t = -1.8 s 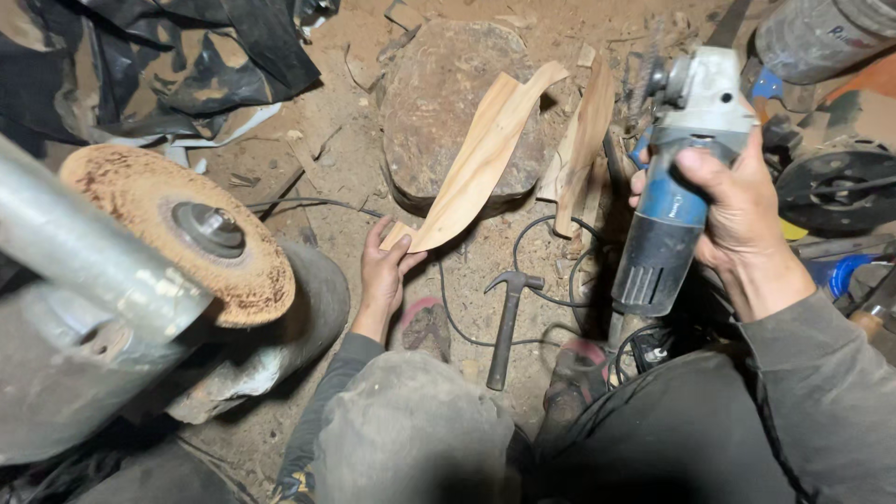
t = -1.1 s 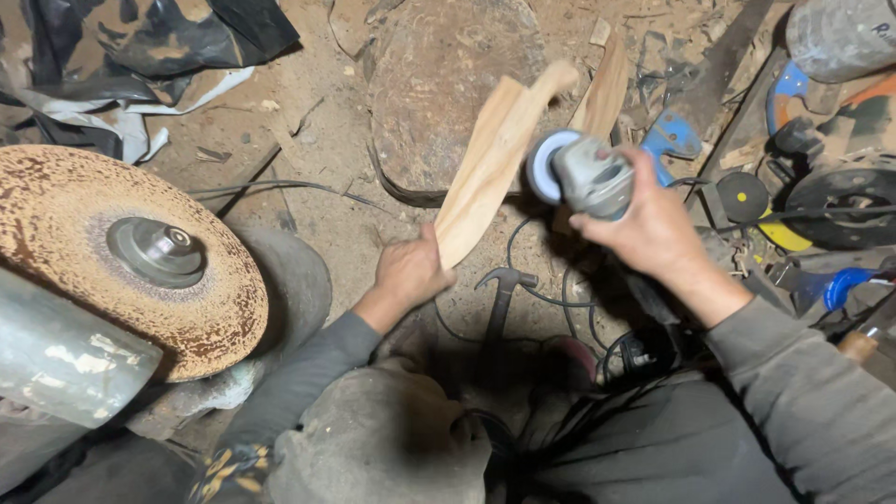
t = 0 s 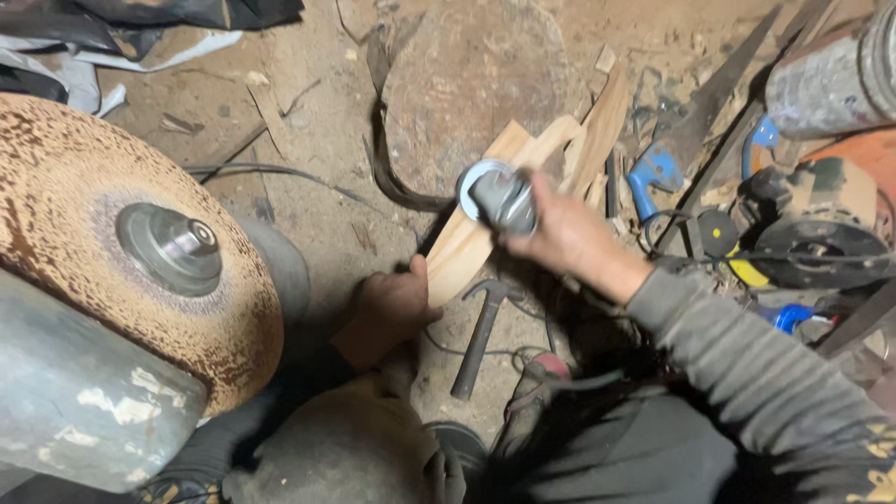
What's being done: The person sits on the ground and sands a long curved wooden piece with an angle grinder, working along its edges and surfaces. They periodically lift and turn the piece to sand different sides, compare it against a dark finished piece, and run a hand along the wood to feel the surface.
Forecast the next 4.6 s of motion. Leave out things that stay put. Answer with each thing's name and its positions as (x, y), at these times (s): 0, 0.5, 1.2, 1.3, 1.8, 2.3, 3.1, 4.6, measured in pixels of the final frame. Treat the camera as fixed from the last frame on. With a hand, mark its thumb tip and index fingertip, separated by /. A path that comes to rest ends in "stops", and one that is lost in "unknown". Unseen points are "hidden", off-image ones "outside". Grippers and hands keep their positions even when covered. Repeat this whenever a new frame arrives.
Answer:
blue and gray angle grinder: (532, 232) (581, 159) (535, 219) (521, 246) (580, 157) (523, 235) (543, 201) (511, 214)
long curved pale wooden piece: (473, 217) (488, 206) (479, 211) (479, 210) (488, 204) (474, 208) (470, 211) (456, 192)
left hand: (440, 303)/(419, 272) (441, 305)/(419, 267) (436, 301)/(418, 268) (434, 299)/(417, 268) (436, 302)/(419, 270) (424, 295)/(411, 257) (420, 292)/(404, 264) (392, 281)/(381, 243)
right hand: (511, 239)/(527, 167) (543, 154)/(588, 91) (507, 229)/(525, 159) (503, 253)/(514, 182) (541, 155)/(582, 88) (499, 245)/(516, 176) (516, 208)/(542, 143) (487, 218)/(516, 151)

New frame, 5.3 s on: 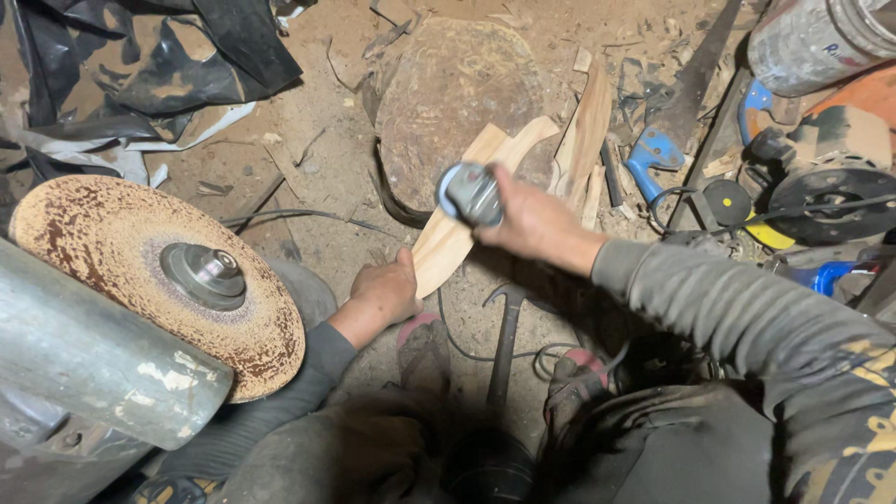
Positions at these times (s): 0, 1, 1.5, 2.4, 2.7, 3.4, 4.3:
blue and gray angle grinder: (504, 221) (493, 237) (551, 160) (560, 201) (521, 235) (527, 275) (521, 259)
left hand: (416, 306)/(400, 267) (430, 318)/(403, 270) (425, 312)/(401, 269) (434, 318)/(398, 278) stops
right hand: (484, 231)/(496, 165) (480, 247)/(484, 179) (515, 164)/(549, 105) (526, 205)/(555, 148) (498, 250)/(515, 189) (509, 288)/(517, 218) (505, 275)/(510, 209)

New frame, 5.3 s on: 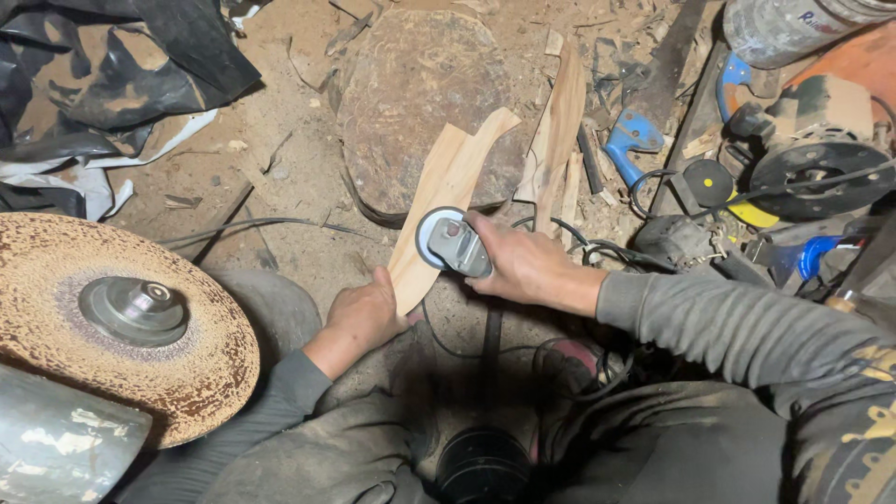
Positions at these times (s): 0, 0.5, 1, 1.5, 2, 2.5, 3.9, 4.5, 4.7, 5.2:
blue and gray angle grinder: (490, 263) (580, 141) (636, 142) (655, 152) (553, 209) (494, 253) (585, 167) (500, 264) (540, 203) (579, 171)
long curved pale wooden piece: (437, 213) (436, 208) (440, 167) (433, 159) (452, 223) (455, 230) (463, 227) (459, 225) (459, 230) (457, 232)
left hand: (419, 316)/(378, 284) (436, 318)/(393, 280) (436, 187)/(444, 149) (365, 195)/(354, 147) (446, 320)/(405, 282) (453, 328)/(417, 301) stops
right hand: (477, 276)/(476, 205) (542, 125)/(592, 68) (598, 122)/(661, 69) (618, 136)/(681, 86) (523, 221)/(541, 146) (482, 270)/(477, 200) (545, 159)/(589, 99) (485, 278)/(484, 208) (509, 212)/(532, 147) (541, 158)/(588, 107)

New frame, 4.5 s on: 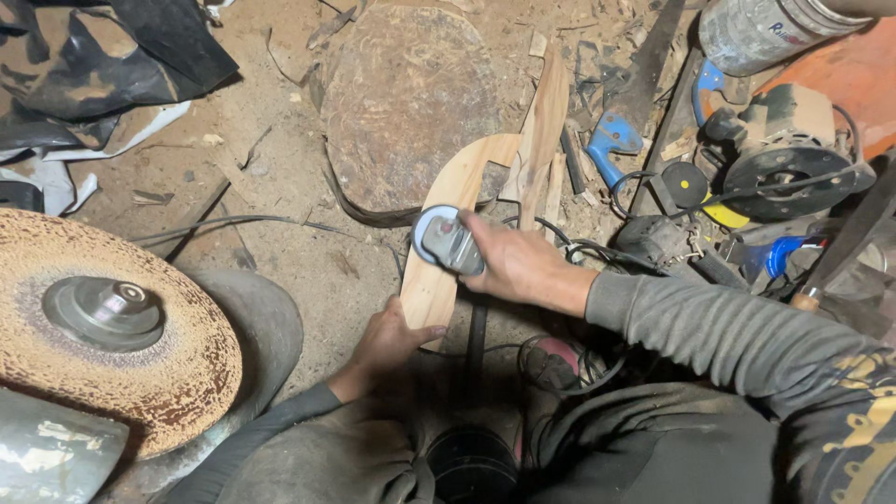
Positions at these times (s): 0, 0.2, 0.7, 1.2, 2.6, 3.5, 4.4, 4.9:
blue and gray angle grinder: (486, 263) (525, 203) (563, 171) (562, 173) (500, 241) (501, 256) (563, 181) (566, 181)
left hand: (445, 328)/(410, 309) (443, 329)/(408, 309) (441, 330)/(403, 307) (441, 328)/(403, 305) (434, 329)/(397, 304) (424, 322)/(381, 298) stops
right hand: (471, 277)/(469, 207) (494, 211)/(517, 147) (526, 158)/(571, 108) (526, 163)/(568, 115) (480, 256)/(487, 189) (481, 276)/(484, 206) (527, 182)/(566, 127) (531, 172)/(573, 121)

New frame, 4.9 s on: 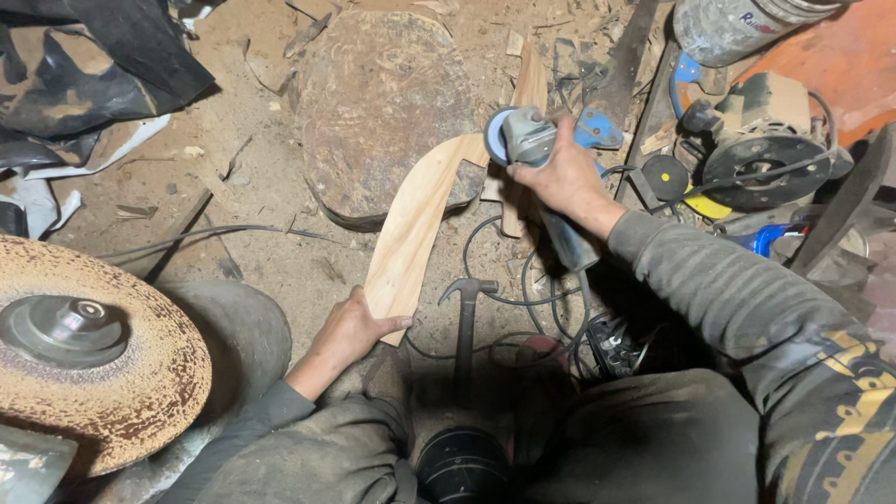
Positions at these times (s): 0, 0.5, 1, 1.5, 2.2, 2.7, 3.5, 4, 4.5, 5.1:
blue and gray angle grinder: (546, 179) (562, 177) (504, 198) (525, 194) (518, 200) (502, 215) (527, 171) (529, 169) (556, 148) (492, 229)
long curved pale wooden piece: (413, 224) (414, 224) (418, 209) (419, 205) (415, 208) (411, 211) (417, 202) (415, 204) (425, 157) (428, 151)
left hand: (409, 323)/(364, 301) (411, 318)/(368, 295) (416, 290)/(372, 261) (412, 292)/(366, 263) (408, 294)/(363, 264) (410, 293)/(365, 265) (408, 294)/(363, 264) (409, 294)/(364, 269) (410, 249)/(380, 233) (373, 234)/(380, 251)
right hand: (510, 172)/(550, 119) (526, 161)/(572, 114) (475, 210)/(494, 142) (492, 204)/(515, 140) (490, 212)/(510, 146) (478, 231)/(490, 159) (496, 177)/(524, 116) (494, 169)/(527, 109) (519, 137)/(566, 81) (468, 248)/(475, 176)

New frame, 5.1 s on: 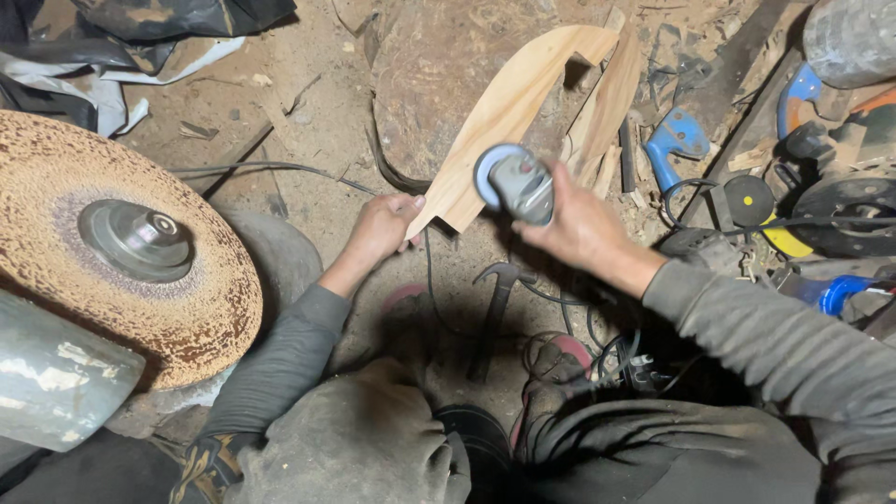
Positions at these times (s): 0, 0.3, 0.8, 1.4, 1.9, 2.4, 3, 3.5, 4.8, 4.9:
blue and gray angle grinder: (549, 218) (559, 221) (552, 228) (562, 214) (667, 145) (605, 218) (579, 223) (570, 217) (556, 242) (548, 247)
long curved pale wooden piece: (498, 123) (497, 122) (497, 122) (499, 123) (497, 85) (463, 92) stops
left hand: (424, 199)/(427, 217) (423, 191)/(421, 219) (424, 190)/(420, 217) (426, 191)/(423, 218) (453, 192)/(463, 207) (497, 218)/(503, 223) (502, 224)/(505, 228) (505, 228)/(506, 232) (461, 216)/(467, 224) (462, 216)/(466, 225)
right hand: (520, 233)/(544, 159) (523, 235)/(551, 163) (519, 245)/(544, 171) (527, 226)/(560, 154) (618, 140)/(701, 70) (568, 211)/(625, 144) (546, 226)/(582, 156) (537, 219)/(576, 150) (525, 228)/(579, 177) (520, 234)/(573, 181)

